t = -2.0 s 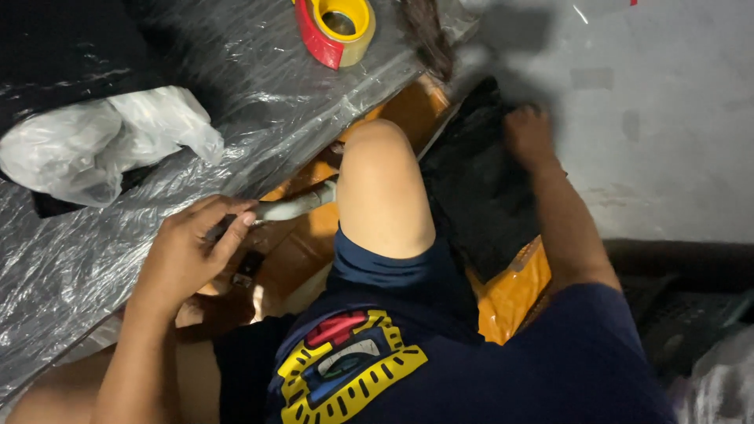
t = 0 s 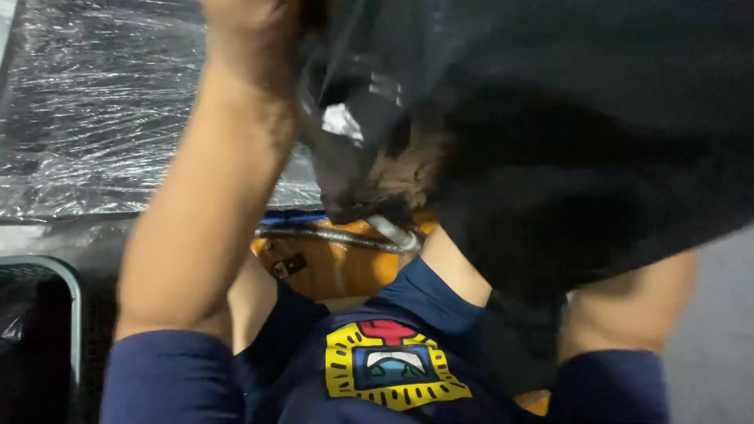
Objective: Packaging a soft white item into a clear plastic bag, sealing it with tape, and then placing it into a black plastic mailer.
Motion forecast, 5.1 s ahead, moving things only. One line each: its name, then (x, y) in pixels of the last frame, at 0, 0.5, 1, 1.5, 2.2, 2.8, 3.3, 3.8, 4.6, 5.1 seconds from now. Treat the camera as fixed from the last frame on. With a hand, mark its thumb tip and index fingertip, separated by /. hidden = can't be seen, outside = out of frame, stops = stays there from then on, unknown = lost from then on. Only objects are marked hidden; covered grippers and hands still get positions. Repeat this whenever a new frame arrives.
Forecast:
white soft bundle in black plastic wrap: (363, 58) (363, 58) (363, 58) (363, 58) (363, 58) (363, 58) (363, 58) (359, 46) (359, 40) (354, 25)
black plastic mailer bag: (530, 135) (385, 289) (368, 169) (369, 177) (358, 183) (361, 171) (360, 163) (357, 165) (359, 168) (359, 148)
left hand: (342, 27)/outside (329, 168)/(332, 174) (319, 67)/(320, 66) (316, 101)/(307, 111) (304, 104)/(306, 109) (312, 106)/(307, 102) (304, 89)/(304, 109) (304, 95)/(303, 114) (309, 102)/(304, 106) (299, 90)/(300, 99)
right hand: (741, 158)/(716, 103) (423, 183)/(423, 178) (419, 102)/(421, 106) (410, 113)/(405, 129) (418, 126)/(414, 128) (430, 105)/(428, 110) (419, 99)/(410, 107) (416, 110)/(407, 110) (413, 114)/(406, 118) (422, 96)/(413, 100)

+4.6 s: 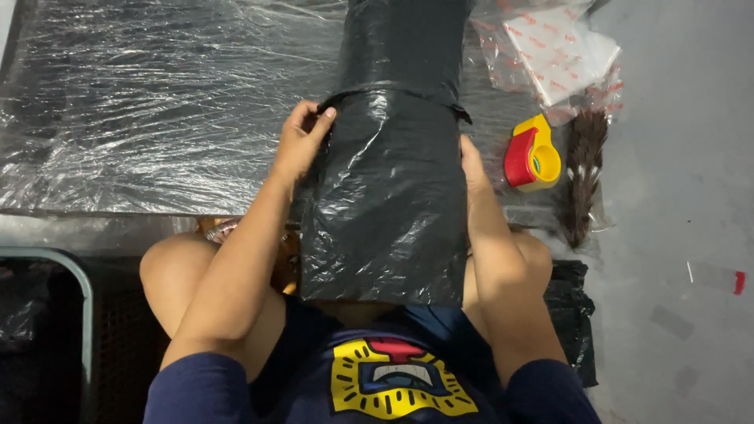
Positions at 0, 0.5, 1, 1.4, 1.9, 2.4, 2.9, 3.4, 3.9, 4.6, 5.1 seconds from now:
white soft bundle in black plastic wrap: (403, 45) (400, 30) (394, 103) (390, 157) (395, 171) (392, 143) (382, 158) (363, 164) (356, 168) (358, 168) (384, 168)
black plastic mailer bag: (386, 198) (390, 181) (424, 149) (443, 52) (448, 64) (498, 14) (443, 8) (417, 17) (421, 17) (482, 20) (517, 29)
left hand: (335, 112)/(328, 115) (324, 99)/(325, 109) (322, 54)/(329, 71) (322, 22)/(331, 14) (313, 38)/(320, 29) (302, 22)/(314, 36) (305, 22)/(314, 38) (302, 22)/(310, 34) (307, 24)/(318, 36) (304, 45)/(323, 48) (319, 48)/(331, 64)
right hand: (456, 131)/(447, 135) (471, 117)/(460, 120) (504, 147)/(490, 149) (528, 149)/(511, 149) (528, 76)/(502, 75) (529, 72)/(500, 69) (496, 97)/(467, 84) (456, 112)/(428, 106) (430, 120)/(411, 108) (455, 117)/(421, 116) (542, 91)/(521, 95)

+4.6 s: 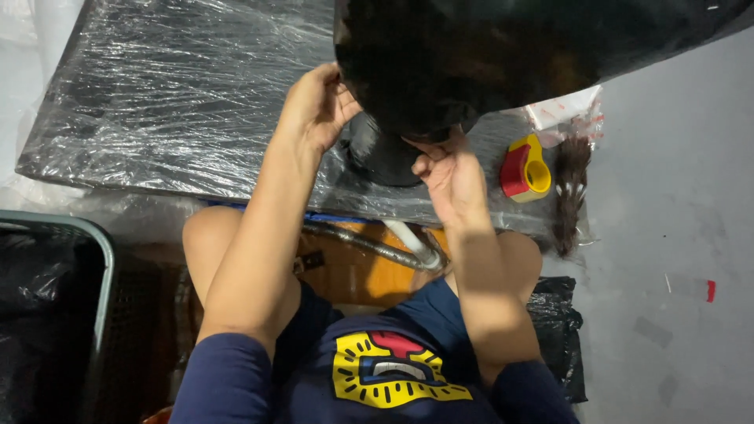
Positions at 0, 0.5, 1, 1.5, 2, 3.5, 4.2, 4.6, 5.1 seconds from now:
white soft bundle in black plastic wrap: (383, 153) (400, 162) (408, 151) (411, 128) (415, 106) (427, 103) (424, 106) (422, 106) (412, 104)
black plastic mailer bag: (483, 53) (510, 64) (451, 50) (461, 132) (376, 250) (384, 247) stops
left hand: (337, 66)/(352, 69) (350, 68)/(358, 82) (348, 64)/(349, 64) (347, 70)/(351, 77) (343, 156)/(338, 159) (371, 127)/(371, 132) (368, 133)/(368, 138) (346, 159)/(343, 164) (340, 157)/(342, 162)
right hand: (459, 129)/(431, 127) (530, 117)/(513, 121) (506, 83)/(500, 76) (490, 114)/(494, 97) (455, 192)/(456, 163) (458, 155)/(456, 155) (455, 161)/(458, 164) (459, 178)/(460, 179) (459, 162)/(450, 161)

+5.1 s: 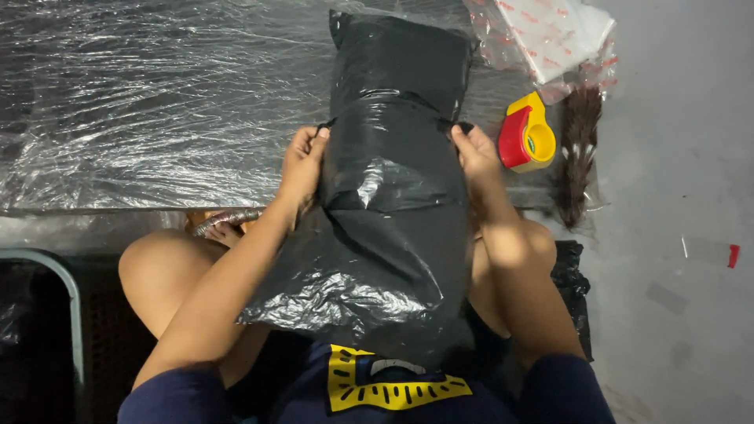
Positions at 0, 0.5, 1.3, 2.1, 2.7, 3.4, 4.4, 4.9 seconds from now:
white soft bundle in black plastic wrap: (401, 61) (383, 49) (354, 55) (342, 49) (318, 45) (357, 66) (344, 74) (334, 81)
black plastic mailer bag: (379, 230) (371, 237) (321, 239) (330, 240) (367, 230) (351, 241) (357, 241) (345, 248)
left hand: (323, 131)/(325, 136) (331, 100)/(332, 74) (327, 117)/(331, 112) (323, 120)/(319, 111) (314, 123)/(309, 120) (310, 138)/(306, 138) (324, 143)/(318, 135) (328, 138)/(326, 133)
right hand: (458, 128)/(449, 127) (401, 103)/(404, 103) (398, 177)/(404, 169) (399, 148)/(403, 144) (396, 114)/(400, 109) (427, 140)/(429, 136) (426, 146)/(429, 139) (408, 155)/(411, 152)

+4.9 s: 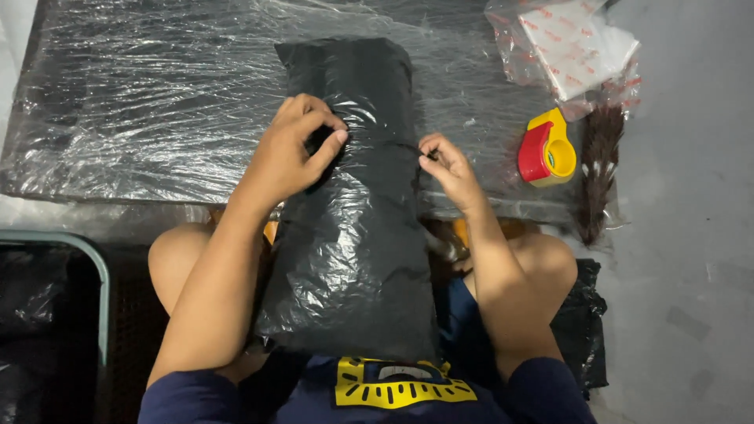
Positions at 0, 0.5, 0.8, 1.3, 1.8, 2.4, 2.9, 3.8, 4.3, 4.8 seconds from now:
white soft bundle in black plastic wrap: (351, 82) (351, 85) (353, 86) (351, 79) (350, 76) (407, 52) (363, 66) (362, 68) (362, 85) (370, 69)
black plastic mailer bag: (353, 247) (356, 248) (358, 249) (357, 239) (356, 238) (367, 208) (377, 217) (376, 220) (371, 239) (379, 231)
left hand: (342, 137)/(340, 132) (343, 132)/(335, 134) (351, 145)/(346, 137) (348, 129)/(335, 127) (306, 117)/(299, 137) (340, 122)/(317, 116) (338, 106)/(301, 104) (339, 102)/(334, 107) (338, 122)/(328, 124) (339, 116)/(316, 126)
right hand: (420, 158)/(424, 155) (421, 152)/(425, 149) (420, 146)/(422, 144) (420, 134)/(424, 137) (425, 139)/(422, 140) (471, 122)/(454, 129) (455, 115)/(452, 108) (428, 106)/(429, 107) (426, 124)/(426, 119) (441, 124)/(439, 126)

